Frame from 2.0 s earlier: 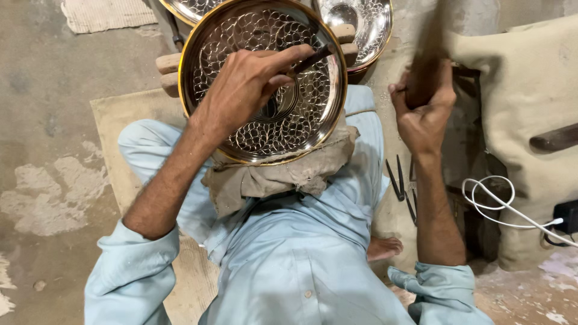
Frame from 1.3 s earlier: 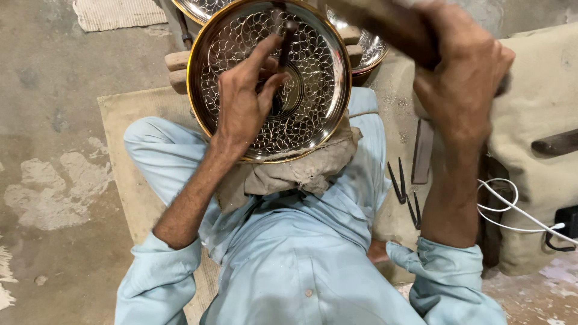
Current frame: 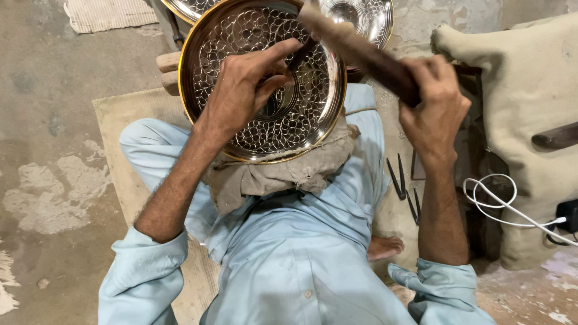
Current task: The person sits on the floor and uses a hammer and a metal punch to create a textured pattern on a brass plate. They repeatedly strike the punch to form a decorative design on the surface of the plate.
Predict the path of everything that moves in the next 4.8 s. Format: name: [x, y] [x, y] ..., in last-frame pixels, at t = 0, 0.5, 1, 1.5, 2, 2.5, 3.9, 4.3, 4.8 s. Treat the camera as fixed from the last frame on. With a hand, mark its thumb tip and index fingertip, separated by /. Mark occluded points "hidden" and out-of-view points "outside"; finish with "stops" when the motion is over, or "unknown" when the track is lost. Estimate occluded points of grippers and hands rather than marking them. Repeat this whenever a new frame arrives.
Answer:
wooden mallet stick: [368, 58] [373, 56] [369, 91] [372, 127] [391, 147] [402, 76] [388, 50] [432, 45] [431, 46]
dark metal punch: [301, 55] [308, 58] [317, 86] [321, 108] [322, 110] [298, 50] [293, 41] [296, 42] [302, 50]
left hand: [287, 78]/[297, 45] [290, 79]/[302, 46] [298, 80]/[327, 69] [291, 85]/[333, 93] [290, 85]/[328, 94] [285, 69]/[296, 36] [285, 69]/[290, 30] [286, 66]/[294, 29] [290, 68]/[304, 34]
right hand: [408, 83]/[407, 63] [414, 88]/[409, 64] [385, 123]/[393, 103] [373, 133]/[378, 128] [379, 130]/[389, 127] [387, 116]/[406, 96] [398, 102]/[412, 57] [427, 75]/[442, 24] [427, 74]/[450, 28]

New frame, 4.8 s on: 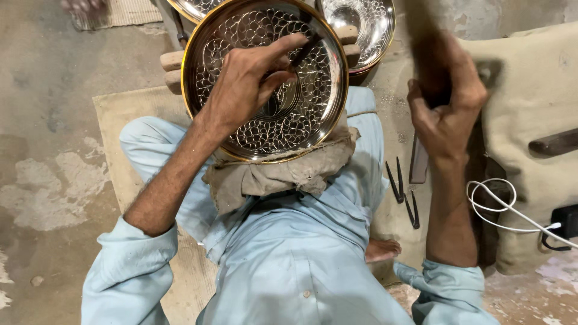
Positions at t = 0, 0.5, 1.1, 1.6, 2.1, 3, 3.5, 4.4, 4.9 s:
wooden mallet stick: [427, 52] [391, 57] [434, 96] [377, 87] [396, 87] [393, 72] [405, 111] [381, 61] [381, 50]
dark metal punch: [302, 54] [306, 55] [319, 73] [322, 73] [306, 32] [327, 58] [332, 78] [313, 47] [308, 42]
left hand: [290, 72]/[304, 39] [294, 76]/[308, 41] [291, 82]/[324, 57] [301, 87]/[328, 58] [294, 59]/[302, 22] [305, 78]/[332, 45] [305, 73]/[341, 61] [295, 67]/[316, 30] [296, 66]/[308, 23]
right hand: [423, 79]/[445, 35] [418, 108]/[426, 63] [399, 116]/[442, 94] [387, 128]/[399, 96] [390, 131]/[406, 93] [395, 124]/[414, 79] [384, 122]/[403, 97] [414, 86]/[416, 58] [422, 93]/[413, 44]

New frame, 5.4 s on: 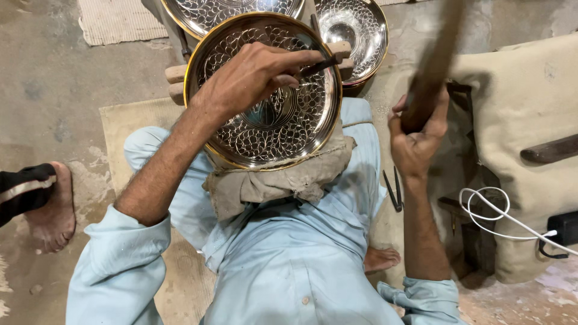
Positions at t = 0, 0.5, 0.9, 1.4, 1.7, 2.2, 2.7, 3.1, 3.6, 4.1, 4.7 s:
wooden mallet stick: [433, 70] [380, 60] [352, 52] [369, 49] [361, 37] [357, 2] outside outside [392, 3] [376, 4] [367, 15]
dark metal punch: [317, 68] [229, 50] [199, 66] [244, 46] [241, 50] [237, 54] [243, 48] [250, 44] [265, 42] [254, 44] [272, 44]
left hand: [294, 85]/[318, 59] [241, 68]/[218, 36] [214, 72]/[189, 54] [257, 71]/[233, 31] [259, 71]/[230, 38] [257, 67]/[223, 35] [261, 64]/[233, 34] [261, 62]/[241, 31] [265, 64]/[258, 29] [266, 67]/[243, 32] [270, 64]/[265, 33]
right hand: [396, 111]/[428, 77] [357, 105]/[376, 79] [336, 99]/[356, 76] [355, 102]/[380, 63] [374, 77]/[381, 32] [379, 23]/outside [384, 14]/outside [388, 20]/outside [405, 26]/[396, 2] [393, 7]/outside [406, 36]/outside

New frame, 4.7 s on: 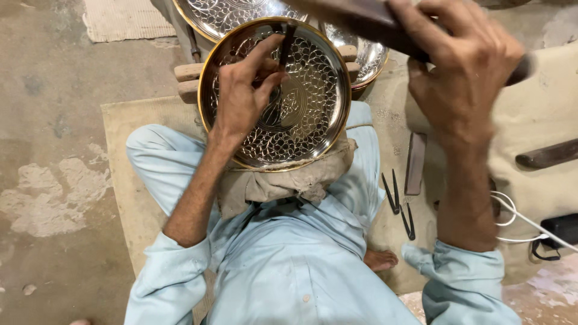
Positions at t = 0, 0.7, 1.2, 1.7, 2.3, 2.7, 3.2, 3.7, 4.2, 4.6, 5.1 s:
wooden mallet stick: [384, 25] [370, 90] [375, 100] [369, 92] [405, 38] [406, 27] [393, 11] [363, 5] [393, 14] [410, 28] [393, 26]
dark metal punch: [285, 49] [317, 81] [318, 86] [302, 67] [281, 49] [281, 48] [258, 49] [242, 57] [276, 44] [286, 46] [280, 45]
left hand: [282, 68]/[280, 38] [297, 92]/[325, 70] [293, 84]/[322, 74] [282, 79]/[306, 59] [274, 73]/[279, 36] [276, 71]/[280, 36] [265, 69]/[247, 35] [262, 73]/[232, 49] [271, 64]/[273, 31] [276, 75]/[282, 33] [273, 68]/[276, 32]
right hand: [420, 47]/[404, 7] [385, 125]/[397, 92] [378, 134]/[396, 110] [386, 127]/[394, 89] [407, 63]/[421, 21] [401, 44]/outside [391, 12]/outside [368, 18]/outside [417, 32]/outside [417, 53]/outside [402, 45]/[392, 4]

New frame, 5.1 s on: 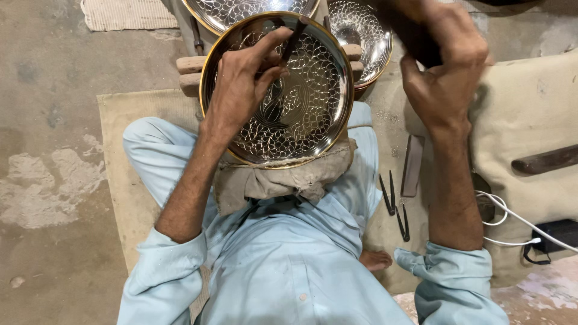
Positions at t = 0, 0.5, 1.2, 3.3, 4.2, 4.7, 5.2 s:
wooden mallet stick: [411, 29] [406, 29] [375, 22] [318, 14] [338, 10] [376, 14] [387, 38]
dark metal punch: [292, 42] [287, 43] [285, 40] [237, 65] [243, 57] [265, 48] [296, 49]
left hand: [283, 66]/[289, 30] [282, 65]/[284, 29] [279, 64]/[278, 27] [256, 73]/[226, 52] [264, 69]/[234, 47] [277, 71]/[259, 41] [288, 75]/[291, 41]
right hand: [417, 49]/[412, 7] [416, 50]/[409, 4] [418, 36]/[398, 6] [372, 23]/outside [385, 16]/[372, 2] [403, 15]/[399, 2] [422, 57]/[413, 22]

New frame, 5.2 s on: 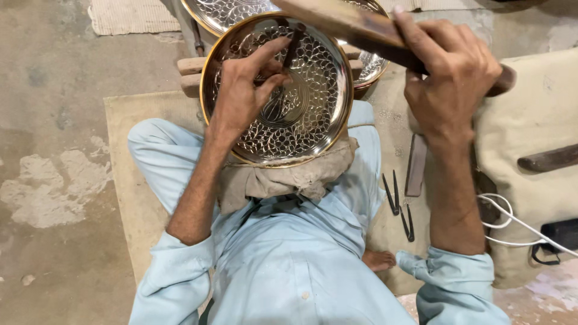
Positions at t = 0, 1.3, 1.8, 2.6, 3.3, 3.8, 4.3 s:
wooden mallet stick: [379, 36] [368, 81] [392, 52] [377, 46] [378, 25] [365, 27] [375, 47]
dark metal punch: [292, 49] [312, 74] [290, 47] [287, 47] [258, 55] [270, 52] [290, 57]
left hand: [284, 75]/[286, 41] [294, 87]/[321, 59] [281, 71]/[288, 35] [282, 68]/[283, 33] [269, 73]/[249, 42] [274, 71]/[263, 41] [279, 79]/[287, 46]
right hand: [415, 54]/[404, 19] [397, 106]/[410, 76] [403, 89]/[417, 50] [417, 68]/[409, 23] [406, 46]/[391, 9] [412, 43]/[387, 7] [414, 71]/[410, 29]

